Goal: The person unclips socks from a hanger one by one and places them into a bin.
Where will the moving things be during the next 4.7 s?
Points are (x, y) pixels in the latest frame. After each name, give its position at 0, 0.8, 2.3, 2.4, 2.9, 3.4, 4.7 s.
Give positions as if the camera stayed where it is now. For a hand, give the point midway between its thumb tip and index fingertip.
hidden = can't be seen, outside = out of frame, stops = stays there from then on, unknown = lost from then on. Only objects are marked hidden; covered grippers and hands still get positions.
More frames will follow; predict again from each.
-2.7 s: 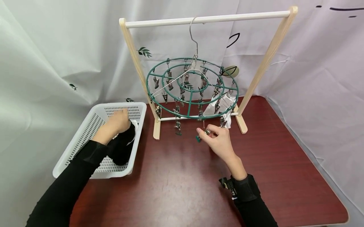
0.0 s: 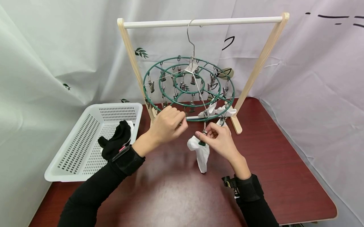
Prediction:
white sock: (199, 152) (196, 152) (185, 154) (185, 154) (176, 147) (129, 132) (121, 140)
left hand: (182, 119) (176, 116) (189, 142) (189, 142) (179, 134) (136, 114) (123, 121)

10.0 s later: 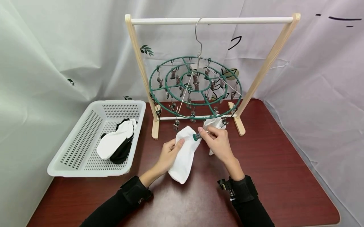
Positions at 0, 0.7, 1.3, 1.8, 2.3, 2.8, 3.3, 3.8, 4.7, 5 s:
white sock: (184, 155) (175, 150) (125, 131) (118, 139) (119, 139) (112, 141) stops
white sock: (217, 124) (217, 124) (217, 124) (217, 124) (217, 124) (217, 124) (217, 124) (217, 124) (198, 152) (191, 155)
left hand: (186, 144) (177, 140) (130, 119) (122, 123) (124, 124) (136, 108) (180, 113) (197, 119) (191, 114) (192, 116)

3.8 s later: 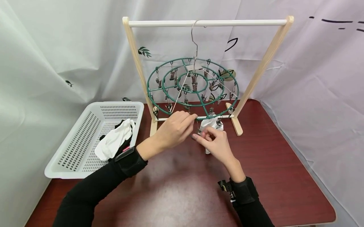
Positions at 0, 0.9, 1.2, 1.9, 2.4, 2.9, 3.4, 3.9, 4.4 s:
white sock: (213, 127) (197, 151) (189, 155) (186, 150) (184, 148) (183, 152) (181, 153) (179, 152) (176, 151)
left hand: (195, 120) (189, 115) (190, 116) (178, 115) (179, 132) (185, 145) (182, 146) (181, 144) (177, 143)
right hand: (203, 138) (207, 133) (201, 136) (196, 134) (197, 134) (199, 133) (207, 135) stops

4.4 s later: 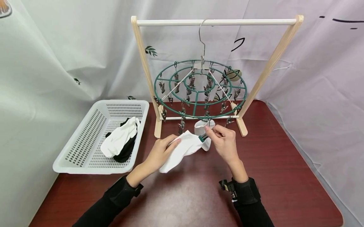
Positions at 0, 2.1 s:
white sock: (181, 150) (126, 142)
left hand: (181, 142) (131, 121)

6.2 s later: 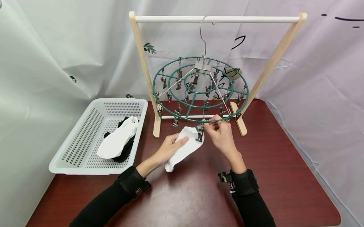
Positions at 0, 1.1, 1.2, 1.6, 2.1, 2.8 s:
white sock: (185, 148) (144, 131) (135, 131) (121, 136) (124, 138) (118, 140)
left hand: (189, 141) (144, 119) (135, 117) (117, 125) (120, 139) unknown

